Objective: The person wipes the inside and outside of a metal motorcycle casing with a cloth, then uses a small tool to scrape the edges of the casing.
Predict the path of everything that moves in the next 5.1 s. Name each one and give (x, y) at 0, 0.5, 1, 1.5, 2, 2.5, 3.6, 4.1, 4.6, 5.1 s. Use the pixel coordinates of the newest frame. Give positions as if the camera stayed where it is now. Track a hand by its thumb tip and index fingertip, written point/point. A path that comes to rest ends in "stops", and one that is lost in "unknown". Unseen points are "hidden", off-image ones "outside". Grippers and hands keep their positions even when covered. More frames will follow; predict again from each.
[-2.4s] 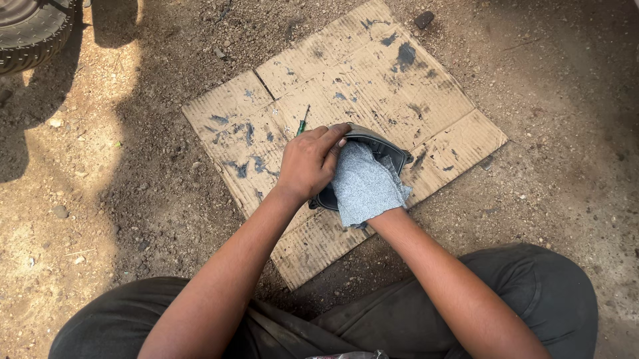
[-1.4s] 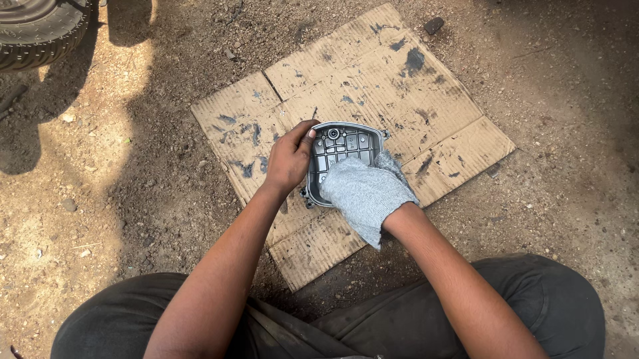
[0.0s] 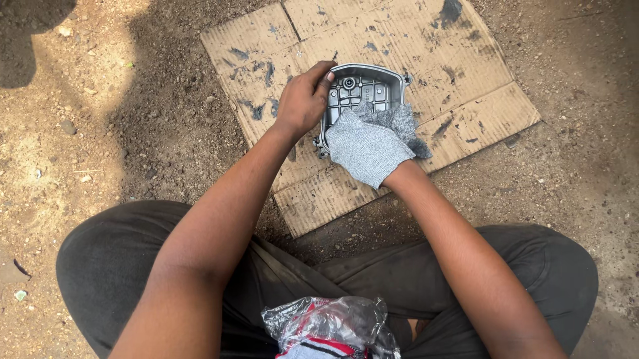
metal motorcycle casing: (363, 110) (353, 111) (374, 113) (373, 113) (375, 114) (379, 115) (384, 107) (377, 112) (375, 110) (370, 105)
grey-blue cloth: (371, 145) (433, 112) (371, 136) (371, 137) (375, 137) (382, 146) (396, 146) (400, 150) (399, 144) (391, 139)
left hand: (331, 75)/(334, 64) (329, 76)/(331, 64) (355, 83)/(359, 69) (355, 83)/(360, 68) (356, 83)/(361, 71) (362, 88)/(369, 71) (364, 81)/(368, 66) (354, 83)/(357, 70) (348, 84)/(351, 72) (341, 75)/(341, 64)
right hand: (342, 145)/(345, 142) (424, 98)/(423, 85) (343, 138)/(339, 131) (342, 141)/(338, 131) (345, 140)/(338, 128) (354, 143)/(348, 135) (363, 155)/(368, 149) (362, 157)/(365, 146) (361, 155)/(366, 151) (372, 142)/(377, 134)

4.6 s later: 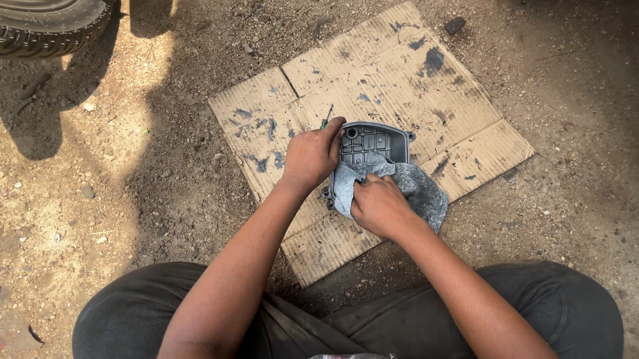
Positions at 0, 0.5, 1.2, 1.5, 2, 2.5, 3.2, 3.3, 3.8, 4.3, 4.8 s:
metal motorcycle casing: (369, 157) (364, 152) (367, 155) (369, 155) (360, 160) (371, 157) (371, 166) (375, 166) stops
grey-blue cloth: (397, 186) (389, 184) (391, 185) (389, 186) (439, 162) (385, 181) (375, 181) (373, 193) (370, 182) (367, 178) (372, 185)
left hand: (341, 133)/(343, 120) (333, 125)/(333, 113) (337, 129)/(337, 119) (340, 133)/(344, 119) (331, 129)/(332, 117) (343, 129)/(345, 116) (352, 136)/(355, 123) (355, 137)/(357, 124) (355, 136)/(358, 123) (360, 138)/(363, 122) (360, 138)/(364, 125)
right hand: (359, 200)/(364, 194) (369, 188)/(374, 179) (348, 196)/(350, 191) (343, 194)/(353, 195) (496, 125)/(468, 114) (371, 184)/(365, 179) (380, 164)/(391, 153) (365, 165)/(370, 143) (381, 175)/(385, 171) (369, 177)/(380, 152) (371, 172)/(390, 136)

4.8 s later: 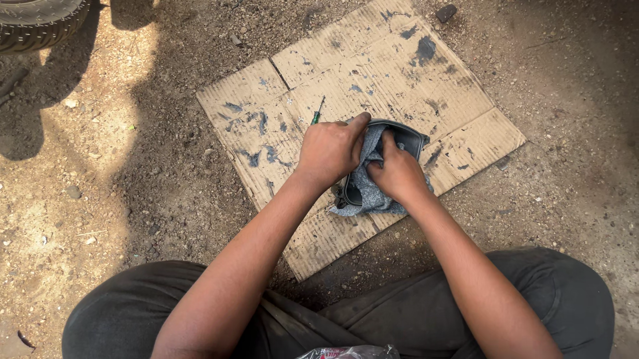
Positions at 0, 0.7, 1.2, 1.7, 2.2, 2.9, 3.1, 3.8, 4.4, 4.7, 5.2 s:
metal motorcycle casing: (380, 161) (381, 158) (378, 158) (377, 158) (384, 158) (373, 157) (366, 160) (336, 153) (317, 152) (295, 116) (299, 128)
grey-blue cloth: (373, 179) (373, 179) (371, 177) (367, 179) (368, 183) (360, 204) (362, 201) (373, 188) (427, 157) stops
left hand: (362, 132)/(365, 118) (361, 129)/(366, 115) (358, 129)/(363, 114) (359, 129)/(363, 114) (361, 130)/(368, 115) (364, 132)/(364, 123) (369, 132)/(368, 122) (333, 117)/(323, 117) (266, 99)/(278, 125) (239, 110)/(263, 118) (248, 111)/(266, 118)
right hand: (373, 166)/(391, 130) (383, 186)/(386, 189) (382, 148)/(385, 134) (370, 144)/(370, 129) (375, 189)/(381, 188) (372, 194)/(370, 190) (375, 194)/(379, 183) (384, 170)/(377, 168) (458, 129)/(447, 123) (464, 120)/(450, 115) (461, 121)/(448, 117)

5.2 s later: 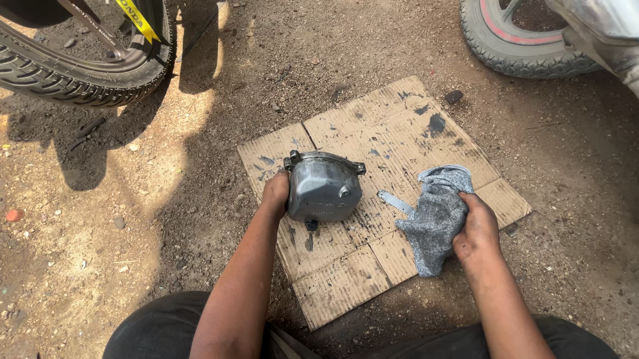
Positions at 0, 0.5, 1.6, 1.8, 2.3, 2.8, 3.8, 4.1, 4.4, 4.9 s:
metal motorcycle casing: (323, 188) (327, 197) (324, 198) (324, 196) (326, 197) (333, 193) (343, 163) (353, 205) (344, 227) (363, 217)
grey-blue cloth: (436, 217) (407, 223) (363, 322) (405, 253) (473, 229) (524, 243) (510, 259) stops
small green-handled screwdriver: (349, 169) (349, 169) (349, 169) (349, 169) (349, 169) (349, 169) (438, 181) (467, 186) (506, 234) (457, 234)
left hand: (283, 171)/(297, 178) (286, 173)/(291, 180) (284, 174)/(294, 183) (284, 171)/(291, 182) (288, 173)/(296, 182) (295, 164)/(299, 177) (287, 134)/(300, 161) (305, 168)/(316, 195) (284, 155)/(298, 176) (385, 223)/(378, 199)
right hand: (464, 192)/(452, 189) (409, 204)/(409, 201) (376, 318)/(370, 295) (428, 237)/(441, 233) (498, 189)/(521, 167) (583, 191)/(582, 192) (359, 183)/(351, 178) (463, 176)/(468, 180) (501, 213)/(497, 209) (462, 220)/(455, 209)

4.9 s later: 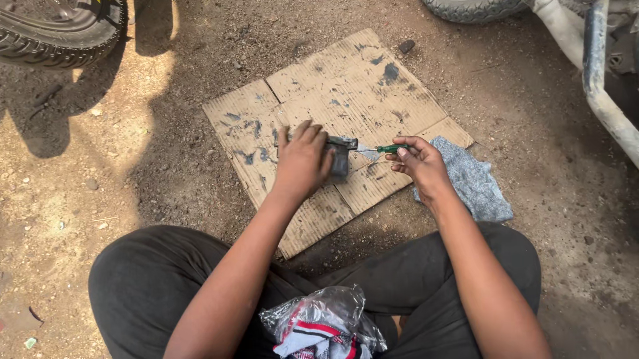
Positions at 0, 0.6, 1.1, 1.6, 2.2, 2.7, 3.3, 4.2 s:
metal motorcycle casing: (321, 160) (297, 151) stops
grey-blue cloth: (469, 182) (447, 190) (402, 138) (366, 150) (393, 152) (377, 150) (385, 159) (361, 172)
small green-handled screwdriver: (385, 150) (354, 132) (369, 137) (389, 145) (375, 136) (379, 164) (378, 144) hidden
left hand: (335, 154)/(329, 135) (350, 142)/(365, 153) (362, 149)/(365, 169) (373, 172)/(371, 180) (369, 149)/(363, 167) (368, 172)/(365, 178) (374, 160)/(368, 177) (354, 132)/(348, 129)
right hand: (401, 152)/(396, 144) (438, 171)/(443, 167) (434, 128)/(426, 120) (376, 141)/(375, 152) (416, 130)/(405, 123) (390, 131)/(379, 138) (397, 133)/(381, 132) (373, 146)/(364, 144)

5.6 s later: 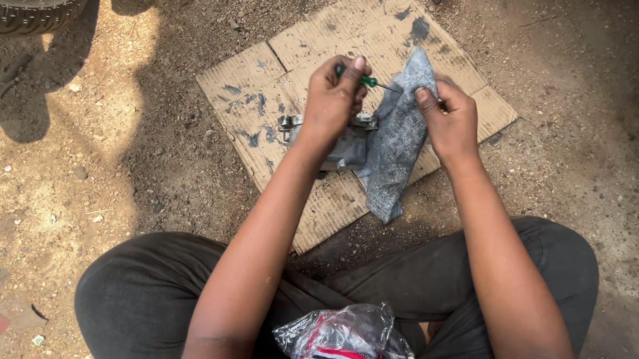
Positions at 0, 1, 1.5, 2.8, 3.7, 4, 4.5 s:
grey-blue cloth: (399, 140) (435, 125) stops
small green-handled screwdriver: (369, 81) (433, 91) (379, 121) (372, 127) (367, 135) (362, 137) (384, 126)
left hand: (363, 58)/(367, 76) (350, 118)/(332, 118) (350, 110)/(331, 117) (335, 101)/(330, 108) (336, 101)/(334, 111) (336, 101)/(332, 110) (340, 106)/(337, 115)
right hand: (423, 94)/(420, 96) (429, 90)/(435, 86) (393, 128)/(388, 110) (364, 124)/(357, 115) (357, 133)/(350, 129) (352, 137)/(346, 134) (374, 122)/(367, 117)

